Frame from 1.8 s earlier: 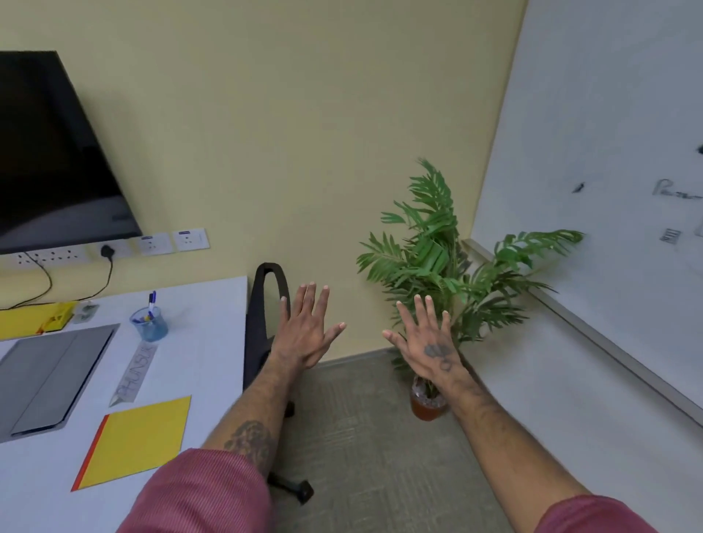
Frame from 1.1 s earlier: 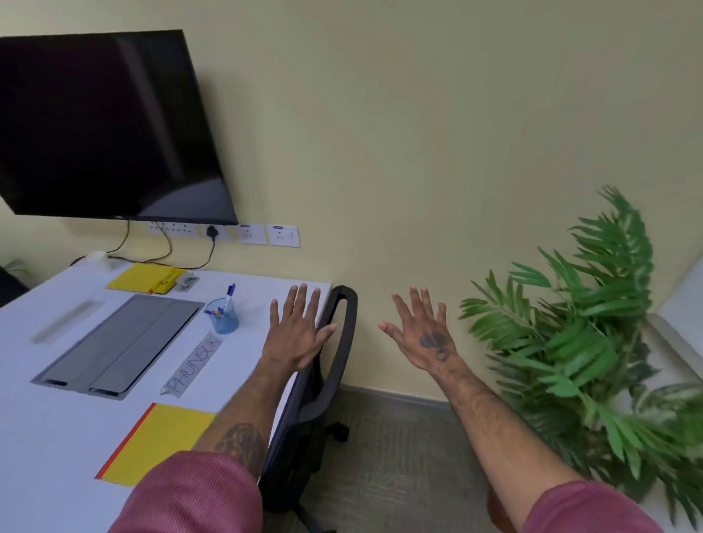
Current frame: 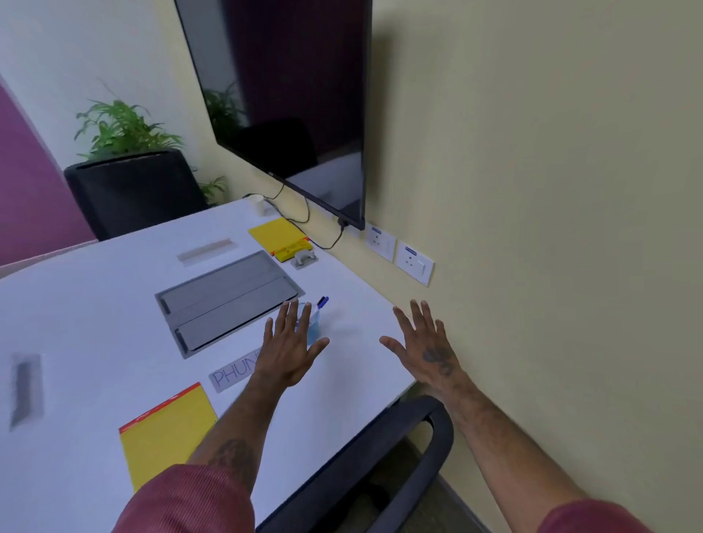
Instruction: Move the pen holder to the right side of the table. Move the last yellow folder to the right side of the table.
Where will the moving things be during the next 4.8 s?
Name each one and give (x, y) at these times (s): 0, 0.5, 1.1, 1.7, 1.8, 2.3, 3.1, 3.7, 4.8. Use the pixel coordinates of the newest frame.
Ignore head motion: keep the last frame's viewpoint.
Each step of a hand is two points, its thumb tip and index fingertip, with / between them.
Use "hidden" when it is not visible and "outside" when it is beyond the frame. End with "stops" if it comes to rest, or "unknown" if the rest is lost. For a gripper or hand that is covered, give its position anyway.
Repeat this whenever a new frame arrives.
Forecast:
blue pen holder with pens: (313, 325) (313, 325) (306, 321) (319, 300) (323, 290) (324, 262) stops
left hand: (325, 336)/(305, 302) (313, 325)/(280, 307) (312, 335)/(289, 326) (318, 315)/(306, 303) (322, 307)/(305, 298) (326, 306)/(309, 298) (327, 305)/(310, 297) (323, 301)/(304, 287) (162, 419)/(127, 407)
right hand: (386, 335)/(400, 306) (346, 319)/(347, 295) (317, 336)/(321, 309) (315, 314)/(320, 295) (319, 302)/(324, 286) (320, 272)/(329, 260) (318, 268)/(328, 253) (330, 281)/(336, 272) (196, 402)/(204, 377)

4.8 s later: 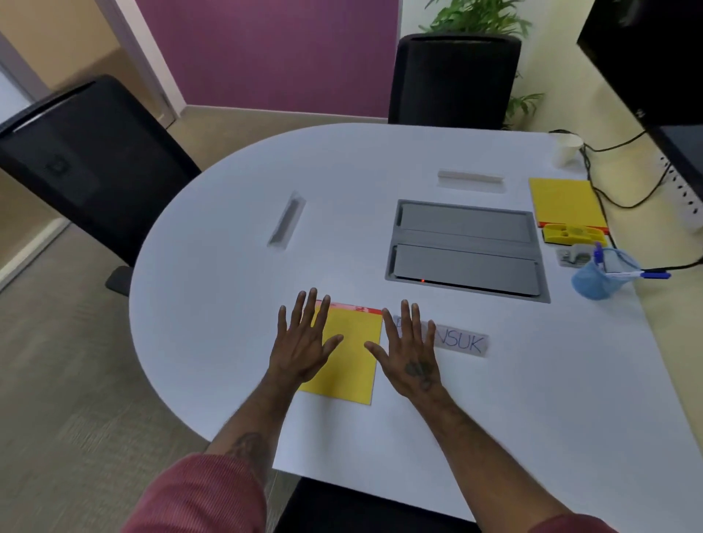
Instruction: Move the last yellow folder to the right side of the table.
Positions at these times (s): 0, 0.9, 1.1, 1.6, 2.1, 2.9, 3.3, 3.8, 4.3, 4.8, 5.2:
yellow folder with red strip: (346, 354) (341, 353) (337, 362) (386, 321) (551, 339) (599, 355) (601, 348) (617, 352) (630, 352) stops
left hand: (338, 334)/(322, 300) (320, 332)/(290, 325) (306, 335)/(304, 338) (346, 290)/(351, 294) (517, 300)/(521, 303) (551, 351)/(534, 325) (550, 352)/(536, 326) (547, 352)/(534, 326) (552, 350)/(534, 324) (539, 329)/(516, 294) (465, 300)/(445, 255)
right hand: (369, 343)/(389, 320) (365, 333)/(383, 334) (370, 338)/(371, 347) (433, 304)/(428, 309) (621, 334)/(606, 335) (662, 346)/(653, 350) (608, 342)/(632, 332) (584, 351)/(598, 335) (600, 354)/(613, 335) (572, 330)/(583, 314) (525, 310)/(544, 276)

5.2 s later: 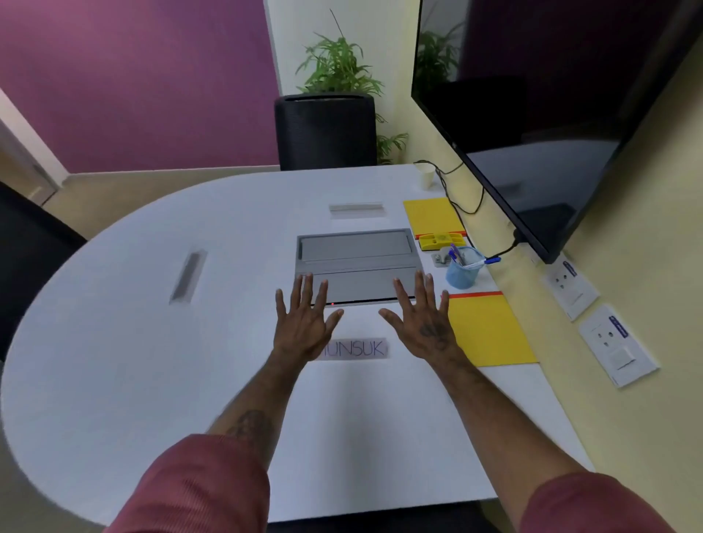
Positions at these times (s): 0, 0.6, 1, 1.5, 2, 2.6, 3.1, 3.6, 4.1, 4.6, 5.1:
left hand: (338, 310)/(321, 278) (189, 333)/(150, 291) outside outside unknown
right hand: (386, 308)/(400, 279) (259, 327)/(271, 273) (94, 396)/(107, 314) outside outside outside outside outside outside outside outside

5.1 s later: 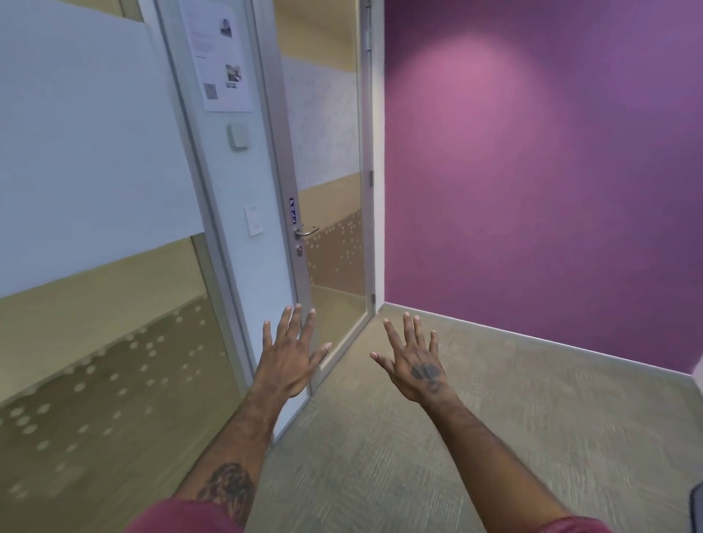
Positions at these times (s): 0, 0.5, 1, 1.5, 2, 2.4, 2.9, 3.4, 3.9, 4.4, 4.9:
left hand: (327, 342)/(308, 308) (392, 289)/(381, 268) (488, 256)/(477, 238) (579, 241)/(574, 226) (682, 244)/(687, 230) outside outside outside outside outside unknown
right hand: (375, 352)/(390, 319) (431, 302)/(447, 283) (524, 271)/(540, 257) (613, 258)/(639, 250) outside outside outside outside outside unknown

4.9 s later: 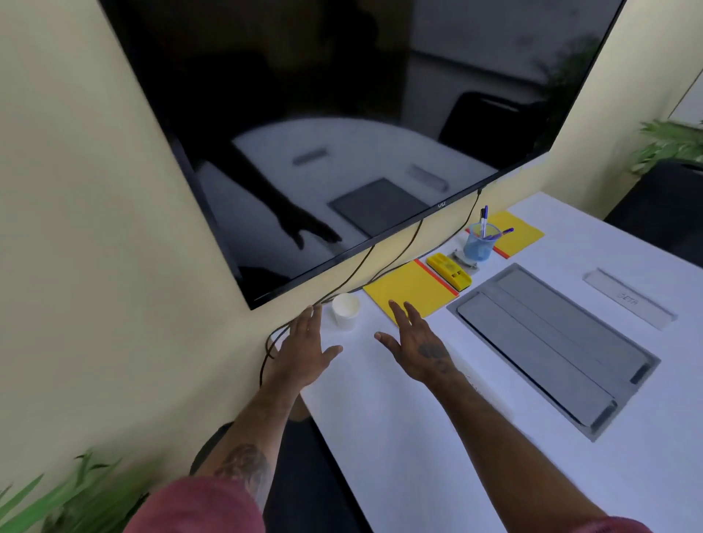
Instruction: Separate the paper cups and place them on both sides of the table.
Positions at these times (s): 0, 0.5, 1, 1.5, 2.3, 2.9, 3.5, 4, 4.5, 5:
white paper cup: (345, 310) (345, 310) (357, 309) (421, 326) (475, 395) (509, 417) (601, 391) (582, 439) (552, 451) (548, 457)
white paper cup: hidden hidden hidden hidden hidden (505, 462) (555, 436) (512, 430) (488, 433) (494, 435)
white paper cup: hidden hidden hidden hidden hidden (496, 484) (549, 461) hidden hidden hidden
left hand: (341, 344)/(317, 303) (348, 332)/(326, 299) (361, 323)/(348, 301) (438, 355)/(410, 310) (508, 451)/(457, 365) (549, 507)/(479, 399) (592, 481)/(525, 386) (535, 466)/(497, 404) (509, 461)/(477, 410) (517, 467)/(481, 412)
right hand: (378, 332)/(393, 300) (351, 315)/(354, 298) (366, 322)/(366, 308) (438, 347)/(435, 340) (513, 434)/(504, 424) (530, 493)/(552, 413) (611, 441)/(636, 379) (580, 473)/(604, 433) (551, 478)/(571, 445) (570, 497)/(596, 439)

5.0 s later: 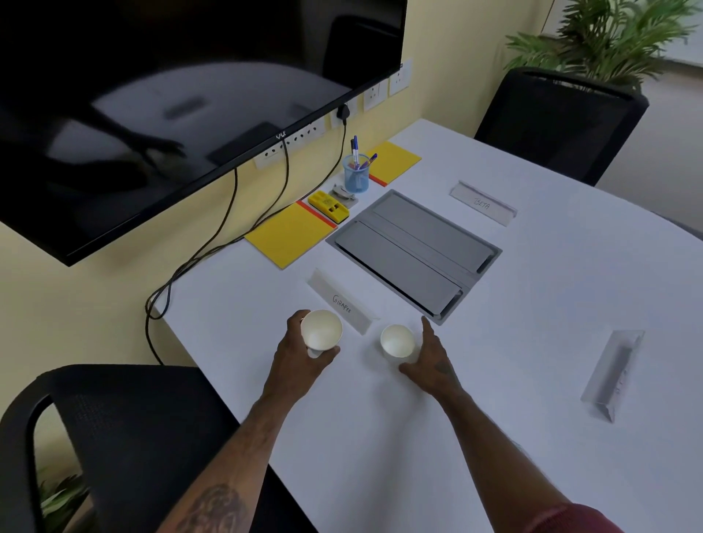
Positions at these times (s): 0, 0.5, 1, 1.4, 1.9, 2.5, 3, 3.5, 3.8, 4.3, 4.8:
white paper cup: (321, 331) (327, 339) (389, 426) outside hidden hidden hidden hidden hidden hidden hidden
left hand: (339, 352)/(310, 315) (351, 371)/(317, 313) (399, 479)/(378, 380) outside unknown
right hand: (401, 368)/(426, 321) (355, 333)/(372, 313) (357, 473)/(398, 406) outside unknown

